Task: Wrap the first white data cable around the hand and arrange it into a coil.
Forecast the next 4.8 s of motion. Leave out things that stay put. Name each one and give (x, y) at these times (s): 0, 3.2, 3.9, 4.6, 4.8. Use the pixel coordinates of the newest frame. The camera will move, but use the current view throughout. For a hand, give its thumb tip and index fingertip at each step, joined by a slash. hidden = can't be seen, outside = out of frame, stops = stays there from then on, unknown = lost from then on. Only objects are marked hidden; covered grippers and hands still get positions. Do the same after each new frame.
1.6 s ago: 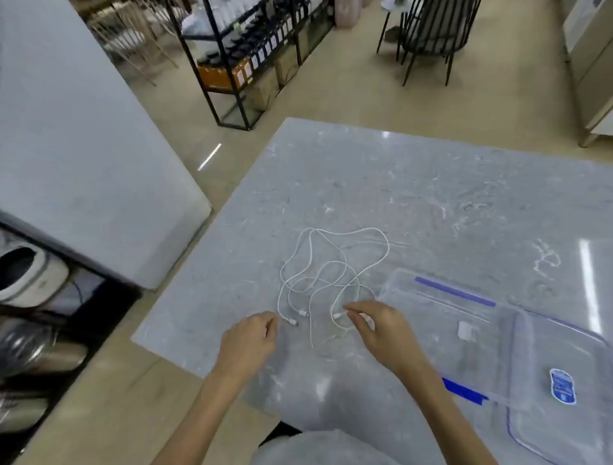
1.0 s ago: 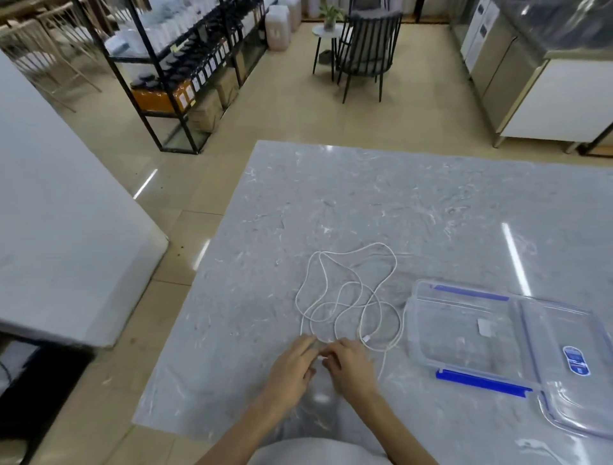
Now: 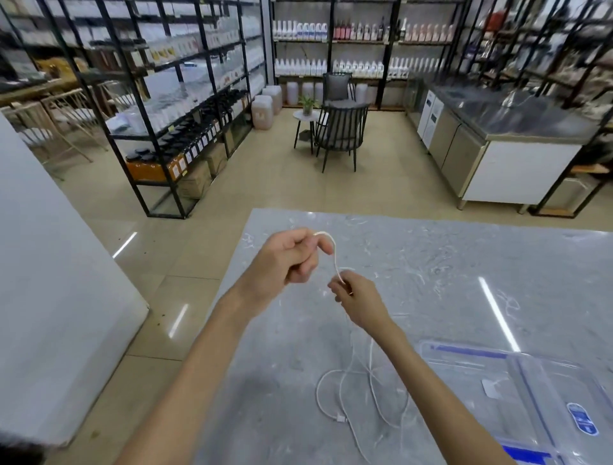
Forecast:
white data cable: (340, 278) (380, 229) (405, 209) (406, 224) (410, 228)
left hand: (316, 238)/(331, 253) (409, 125)/(436, 147) (413, 137)/(479, 202) (419, 158)/(477, 225) (445, 156)/(497, 228)
right hand: (333, 284)/(332, 291) (383, 252)/(372, 261) (415, 214)/(418, 225) (443, 177)/(442, 181) (428, 171)/(430, 176)

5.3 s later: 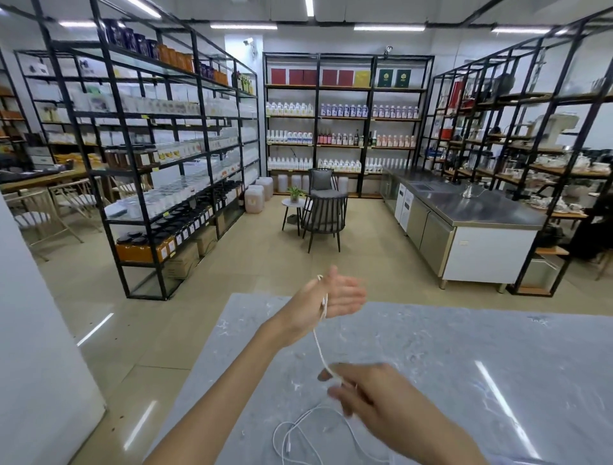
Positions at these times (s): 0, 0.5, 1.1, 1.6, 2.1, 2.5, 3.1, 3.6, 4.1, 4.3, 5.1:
white data cable: (321, 316) (341, 319) (332, 323) (335, 315) (355, 326) (309, 277) (344, 341) (367, 331) (467, 348) (501, 356) (550, 347)
left hand: (333, 265)/(359, 287) (347, 272)/(390, 320) (359, 289)/(392, 329) (353, 304)/(376, 289) (368, 273)/(415, 321) (293, 227)/(346, 245) (349, 287)/(373, 372) (383, 306)/(369, 344) (485, 317)/(471, 366) (527, 326)/(520, 382) (528, 317)/(532, 329)
right hand: (328, 383)/(319, 381) (355, 280)/(357, 279) (327, 283)/(331, 289) (340, 342)/(337, 363) (374, 284)/(373, 286) (315, 338)/(310, 357) (350, 308)/(334, 309) (405, 319)/(398, 290) (477, 338)/(461, 337) (515, 341)/(517, 364) (560, 339)/(546, 328)

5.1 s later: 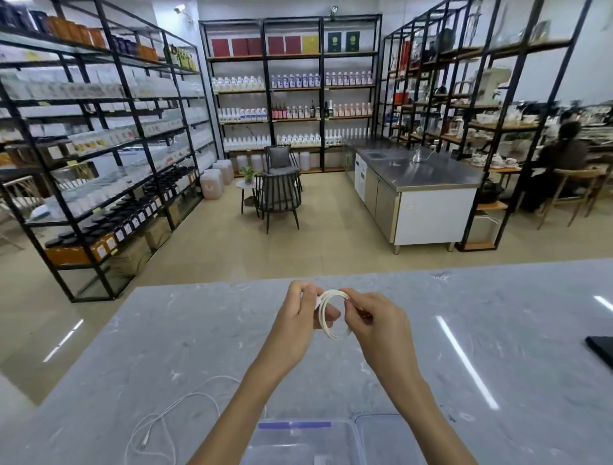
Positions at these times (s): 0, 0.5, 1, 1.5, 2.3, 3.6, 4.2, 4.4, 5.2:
white data cable: (333, 314) (324, 318) (316, 334) (330, 321) (339, 315) (323, 346) (312, 353) (315, 347) (297, 358)
left hand: (312, 286)/(322, 297) (306, 307)/(315, 305) (313, 327)/(325, 318) (314, 313)/(326, 311) (325, 331)/(326, 324) (310, 313)/(327, 321) (300, 327)/(320, 326) (298, 327)/(313, 331) (282, 338)/(296, 331)
right hand: (346, 304)/(333, 295) (334, 306)/(325, 290) (333, 324)/(308, 301) (335, 299)/(315, 291) (362, 290)/(349, 283) (344, 305)/(334, 300) (322, 358)/(313, 328) (306, 359)/(310, 324) (310, 346)/(307, 333)

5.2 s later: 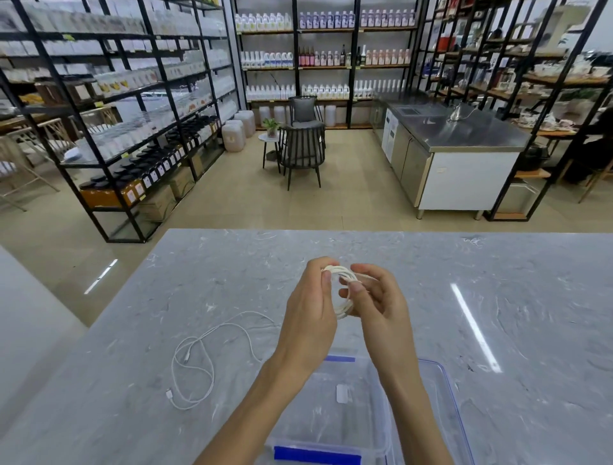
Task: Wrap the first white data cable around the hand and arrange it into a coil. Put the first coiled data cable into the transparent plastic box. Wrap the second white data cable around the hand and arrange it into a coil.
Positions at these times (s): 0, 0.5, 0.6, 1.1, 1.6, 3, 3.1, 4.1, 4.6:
white data cable: (340, 290) (294, 343) (294, 351) (285, 379) (288, 386) (269, 382) stops
white data cable: (209, 350) (209, 350) (209, 350) (209, 350) (209, 350) (208, 344) (207, 344) outside (129, 87)
left hand: (327, 270)/(341, 266) (287, 323)/(297, 321) (284, 339)/(291, 333) (277, 367)/(285, 366) (264, 403)/(267, 370) (163, 402)/(179, 395) (165, 406)/(180, 399) outside (123, 87)/(150, 89)
right hand: (353, 282)/(351, 269) (312, 328)/(298, 327) (309, 342)/(299, 337) (299, 375)/(294, 368) (299, 391)/(300, 387) (192, 392)/(186, 388) (187, 415)/(185, 402) (105, 13)/(97, 30) (109, 17)/(109, 23)

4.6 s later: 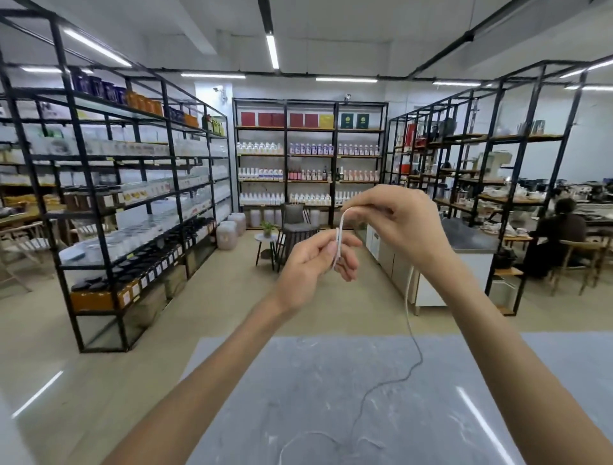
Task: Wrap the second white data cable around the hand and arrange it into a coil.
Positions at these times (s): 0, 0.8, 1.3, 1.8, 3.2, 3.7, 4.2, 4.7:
white data cable: (340, 244) (311, 281) (338, 293) (321, 311) (293, 296) (358, 337) (313, 318) (359, 350)
left hand: (337, 244)/(357, 246) (311, 280)/(323, 282) (343, 299)/(361, 287) (322, 311)/(327, 328) (257, 258)/(313, 278) (325, 286)/(387, 334) (281, 277)/(334, 303) (332, 296)/(385, 338)
right hand: (351, 206)/(345, 208) (307, 331)/(310, 340) (335, 272)/(328, 274) (320, 333)/(324, 340) (307, 371)/(296, 377) (347, 295)/(347, 296) (319, 393)/(305, 393) (347, 313)/(350, 315)

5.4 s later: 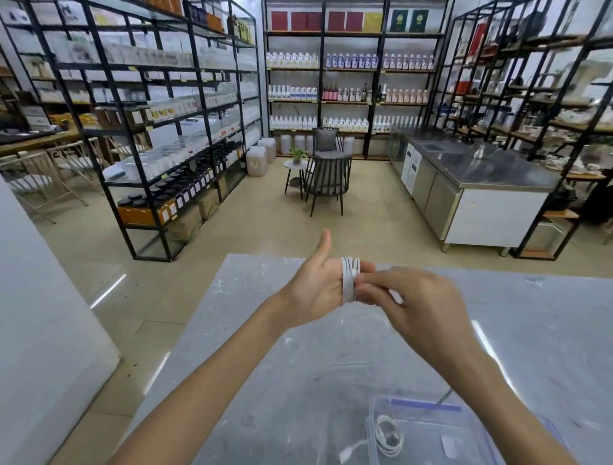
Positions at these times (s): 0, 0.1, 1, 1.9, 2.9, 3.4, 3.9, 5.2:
white data cable: (350, 279) (373, 294) (382, 307) (371, 316) (367, 309) (363, 309) (369, 307) (347, 325)
left hand: (330, 229)/(379, 273) (354, 233)/(405, 288) (362, 246)/(418, 298) (350, 250)/(416, 298) (366, 326)/(376, 332) (365, 326)/(355, 332) (374, 314)/(379, 319) (346, 325)/(355, 334)
right hand: (363, 285)/(365, 294) (376, 261)/(377, 267) (380, 275)/(380, 282) (374, 294)/(374, 297) (355, 304)/(360, 295) (351, 304)/(357, 299) (363, 299)/(365, 294) (338, 312)/(343, 315)

